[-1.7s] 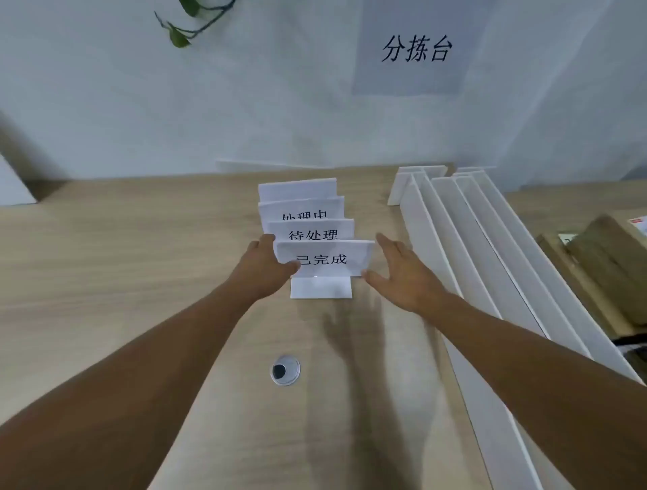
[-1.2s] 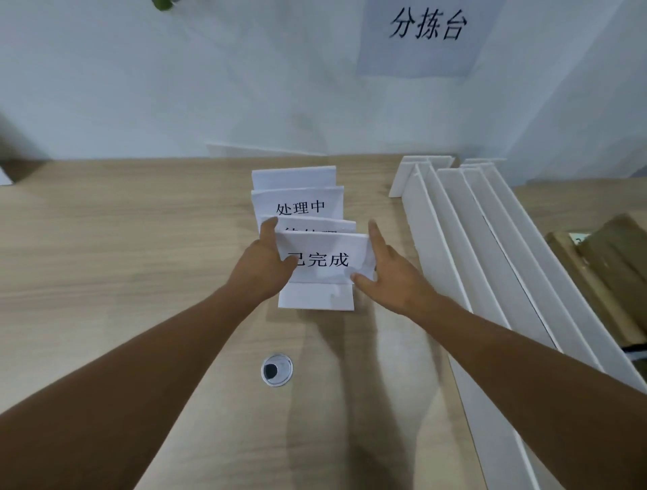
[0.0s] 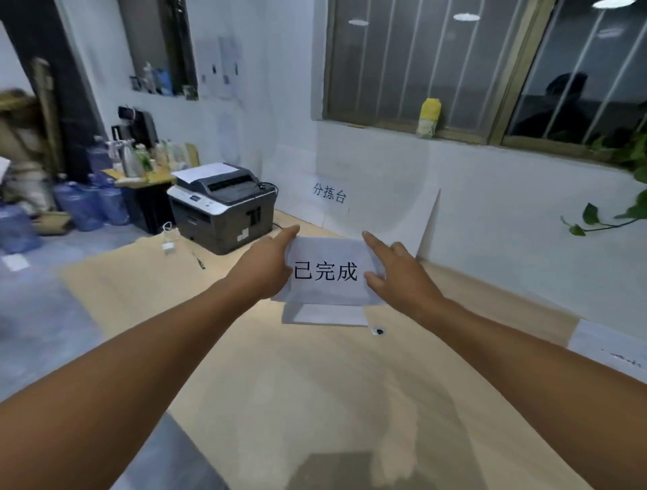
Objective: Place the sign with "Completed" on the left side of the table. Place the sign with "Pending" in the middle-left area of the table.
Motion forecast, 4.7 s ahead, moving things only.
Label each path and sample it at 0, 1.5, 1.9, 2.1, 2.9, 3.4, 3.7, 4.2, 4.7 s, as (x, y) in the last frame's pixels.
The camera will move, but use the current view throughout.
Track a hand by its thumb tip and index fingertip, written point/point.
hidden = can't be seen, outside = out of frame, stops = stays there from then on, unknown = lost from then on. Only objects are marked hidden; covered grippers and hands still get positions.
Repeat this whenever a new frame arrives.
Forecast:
white sign reading 已完成 (Completed): (327, 277) (306, 242) (309, 254) stops
left hand: (287, 265)/(295, 221) (294, 233)/(302, 224) (296, 246)/(303, 236) (296, 248)/(304, 235) (370, 243)/(378, 226) (538, 350)/(537, 306) (643, 395)/(626, 346) outside (636, 369)/(607, 335)
right hand: (367, 268)/(367, 227) (322, 244)/(329, 233) (322, 256)/(328, 248) (320, 256)/(328, 245) (415, 264)/(440, 254) (633, 411)/outside outside outside outside

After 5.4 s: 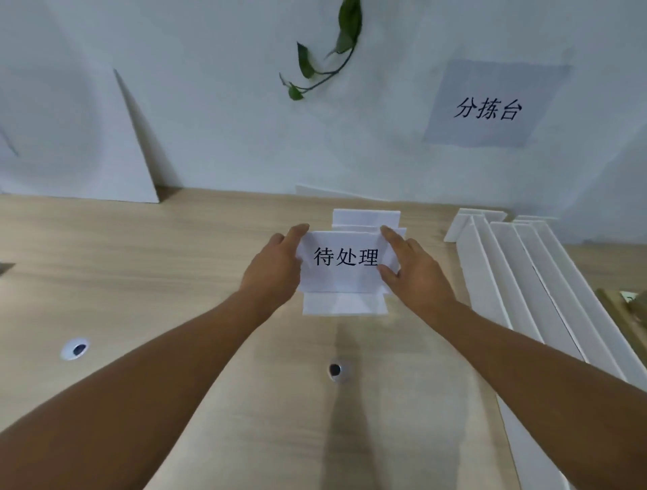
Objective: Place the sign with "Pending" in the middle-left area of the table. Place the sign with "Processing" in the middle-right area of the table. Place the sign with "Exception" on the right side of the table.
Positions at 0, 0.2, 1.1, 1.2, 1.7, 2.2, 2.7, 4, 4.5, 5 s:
white sign reading 待处理 (Pending): (346, 267) (275, 271) (109, 264) (112, 266) (107, 269) stops
white sign reading 处理中 (Processing): (374, 229) (374, 229) (374, 229) (374, 229) (374, 229) (374, 229) (366, 246) (242, 273) (252, 277) (262, 278)
left hand: (295, 256)/(303, 223) (203, 262)/(220, 227) (58, 257)/(68, 240) (63, 260)/(74, 244) (83, 257)/(82, 226) (290, 251)/(284, 226) (346, 240)/(336, 215) (210, 267)/(206, 244) (224, 273)/(221, 248) (250, 241)/(245, 215)
right hand: (380, 265)/(386, 226) (307, 271)/(312, 227) (133, 260)/(137, 238) (136, 264)/(136, 242) (165, 269)/(176, 237) (371, 271)/(388, 239) (395, 247)/(407, 220) (269, 271)/(272, 245) (283, 276)/(286, 255) (313, 258)/(321, 222)

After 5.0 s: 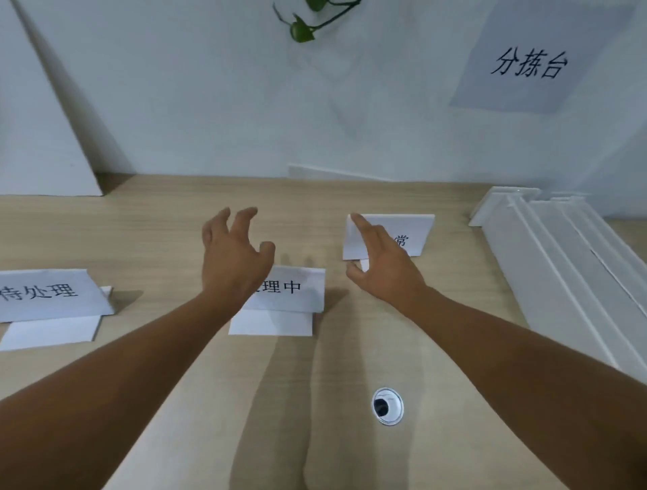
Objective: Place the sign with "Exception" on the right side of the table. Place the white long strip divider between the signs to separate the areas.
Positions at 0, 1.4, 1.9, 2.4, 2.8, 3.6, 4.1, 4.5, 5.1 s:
white sign reading 异常 (Exception): (399, 234) (448, 285) (454, 291) stops
long white divider strip: (541, 293) (541, 293) (541, 293) outside (622, 479) outside outside outside outside
long white divider strip: (578, 293) (578, 293) (578, 293) outside (621, 448) outside (617, 468) (627, 482) outside
left hand: (264, 246)/(251, 209) (421, 276)/(409, 244) (606, 340)/(544, 278) outside outside outside outside outside outside
right hand: (350, 263)/(357, 214) (477, 294)/(488, 249) outside outside outside outside outside outside outside

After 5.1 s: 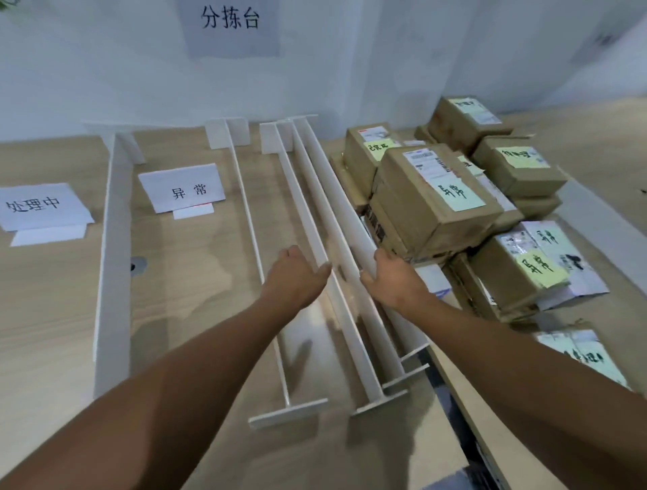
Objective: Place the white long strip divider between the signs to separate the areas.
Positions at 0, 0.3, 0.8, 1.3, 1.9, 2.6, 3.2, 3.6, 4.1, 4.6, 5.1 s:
long white divider strip: (317, 253) (317, 253) (320, 259) (208, 231) outside outside outside outside outside stops
long white divider strip: (341, 253) (341, 253) (352, 258) (288, 216) outside outside outside outside outside stops
left hand: (329, 261)/(296, 255) (353, 271)/(313, 245) (327, 273)/(322, 273) (196, 258)/(191, 260) outside outside outside outside outside outside/(26, 299) (396, 356)/(360, 279)
right hand: (363, 270)/(378, 266) (357, 286)/(368, 255) (362, 279)/(370, 286) (303, 249)/(318, 264) outside outside outside outside outside outside outside/(588, 454)

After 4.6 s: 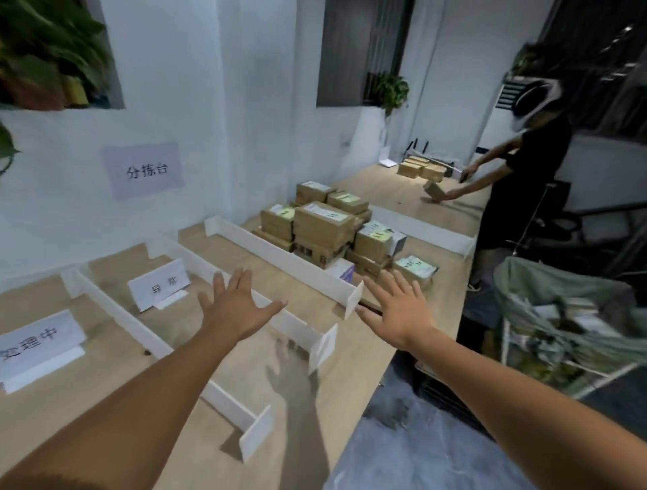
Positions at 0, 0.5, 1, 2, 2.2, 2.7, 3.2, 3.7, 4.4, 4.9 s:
long white divider strip: (283, 261) (283, 261) (301, 256) (282, 242) (251, 251) outside hidden hidden hidden hidden
left hand: (286, 298)/(249, 268) (359, 261)/(328, 252) (338, 262)/(323, 271) (312, 258)/(306, 265) (288, 277)/(282, 286) outside unknown
right hand: (358, 304)/(366, 274) (411, 263)/(414, 248) (385, 236)/(379, 225) (356, 218)/(340, 209) (336, 226)/(315, 219) (179, 389)/(128, 350) outside unknown

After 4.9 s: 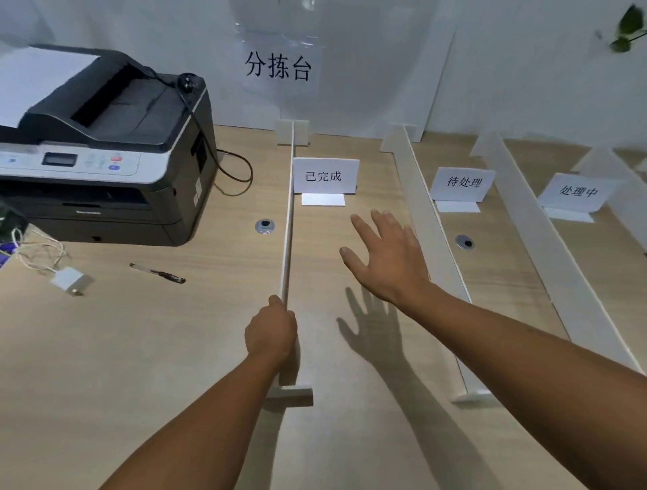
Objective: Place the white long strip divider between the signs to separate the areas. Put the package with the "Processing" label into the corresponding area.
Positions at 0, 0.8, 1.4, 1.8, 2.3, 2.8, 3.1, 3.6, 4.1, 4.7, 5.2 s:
long white divider strip: (287, 258) (318, 197) hidden hidden hidden hidden hidden hidden hidden hidden hidden
left hand: (281, 310)/(276, 311) outside unknown
right hand: (347, 247)/(358, 214) outside unknown

